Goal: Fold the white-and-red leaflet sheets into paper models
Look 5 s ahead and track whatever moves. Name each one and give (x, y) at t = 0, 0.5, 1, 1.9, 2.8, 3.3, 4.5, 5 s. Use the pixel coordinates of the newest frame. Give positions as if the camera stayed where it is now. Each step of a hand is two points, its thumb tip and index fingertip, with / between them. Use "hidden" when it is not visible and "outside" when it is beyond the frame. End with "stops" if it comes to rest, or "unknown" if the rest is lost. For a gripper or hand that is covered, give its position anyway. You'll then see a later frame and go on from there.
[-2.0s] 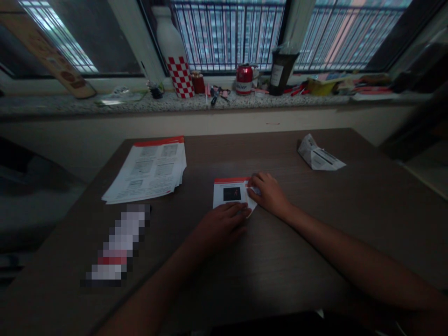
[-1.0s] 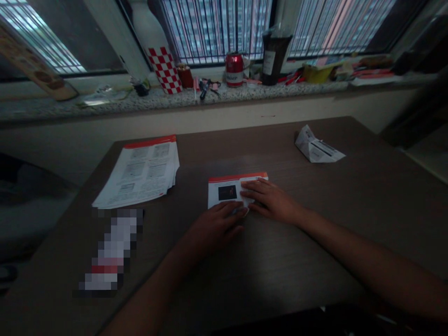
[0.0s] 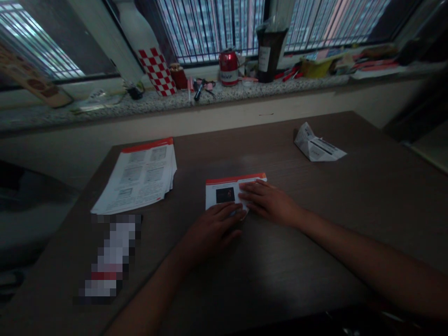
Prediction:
white-and-red folded leaflet sheet: (232, 194) (233, 196) (233, 194) (232, 194) (231, 192) (231, 193) (235, 195) (241, 201)
left hand: (238, 232)/(249, 214) (237, 227)/(243, 209) (236, 231)/(246, 219) (237, 235)/(248, 214) (238, 233)/(248, 211) (236, 235)/(247, 217) (243, 239)/(249, 219) (245, 242)/(255, 225)
right hand: (248, 207)/(238, 198) (248, 206)/(239, 199) (248, 207)/(239, 198) (248, 209)/(238, 199) (262, 230)/(245, 209) (261, 232)/(245, 212) (266, 210)/(257, 191) (260, 220)/(248, 199)

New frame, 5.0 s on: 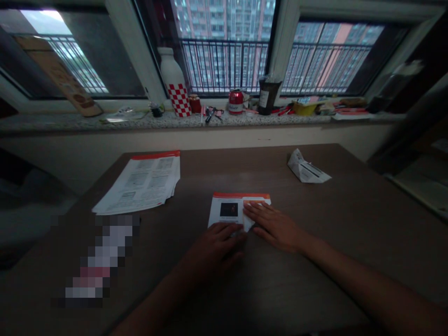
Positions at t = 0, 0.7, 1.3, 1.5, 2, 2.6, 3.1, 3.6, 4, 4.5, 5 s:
right hand: (254, 232)/(243, 211) (252, 226)/(247, 198) (268, 198)/(263, 186) (270, 196)/(264, 185) (256, 231)/(244, 220) (250, 225)/(242, 212) (248, 223)/(241, 209) (248, 222)/(240, 209) (248, 221)/(241, 209) (248, 220)/(240, 209) (250, 231)/(242, 208)

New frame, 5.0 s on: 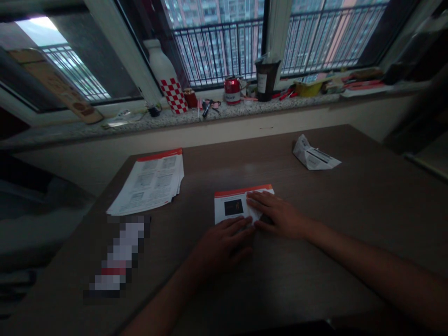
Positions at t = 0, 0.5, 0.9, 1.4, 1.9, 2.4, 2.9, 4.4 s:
left hand: (248, 251)/(258, 230) (248, 249)/(258, 230) (249, 250)/(258, 233) (248, 249)/(257, 231) (247, 248)/(257, 231) (247, 247)/(257, 231) (246, 243)/(257, 231) (238, 235)/(247, 226)
right hand: (256, 224)/(247, 201) (255, 224)/(246, 199) (254, 224)/(247, 197) (260, 209)/(258, 185) (271, 193)/(265, 178) (273, 191)/(266, 179) (261, 225)/(247, 212) (258, 223)/(248, 212)

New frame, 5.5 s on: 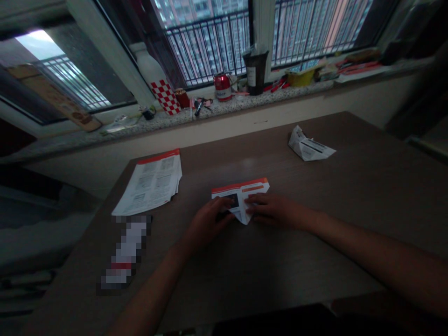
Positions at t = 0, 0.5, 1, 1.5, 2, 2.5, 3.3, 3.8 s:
left hand: (232, 216)/(234, 205) (237, 208)/(237, 193) (239, 207)/(238, 196) (238, 220)/(244, 205) (240, 224)/(247, 207) (244, 223)/(248, 206) (245, 218)/(245, 201) (245, 220)/(246, 202)
right hand: (256, 220)/(247, 214) (257, 221)/(246, 214) (258, 225)/(245, 218) (261, 225)/(245, 219) (256, 215)/(245, 204) (254, 214)/(246, 202) stops

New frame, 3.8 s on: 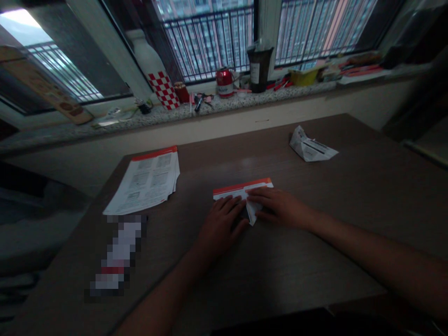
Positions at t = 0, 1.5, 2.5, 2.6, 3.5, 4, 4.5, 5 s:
left hand: (245, 221)/(247, 202) (247, 224)/(249, 203) (245, 223)/(248, 206) (245, 223)/(249, 206) (242, 228)/(246, 209) (241, 245)/(251, 222) stops

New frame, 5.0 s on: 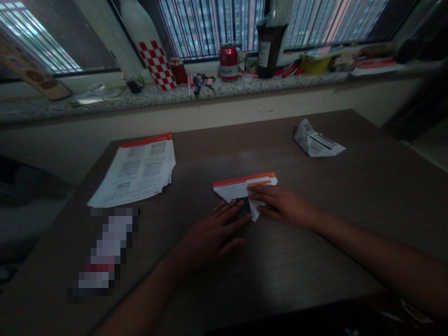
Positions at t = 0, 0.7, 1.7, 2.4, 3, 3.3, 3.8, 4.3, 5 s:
right hand: (260, 211)/(247, 199) (259, 210)/(247, 194) (259, 209)/(247, 195) (258, 208)/(247, 194) (258, 209)/(247, 195) (257, 210)/(245, 197) (256, 216)/(244, 200) (254, 221)/(244, 201) (255, 221)/(244, 202)

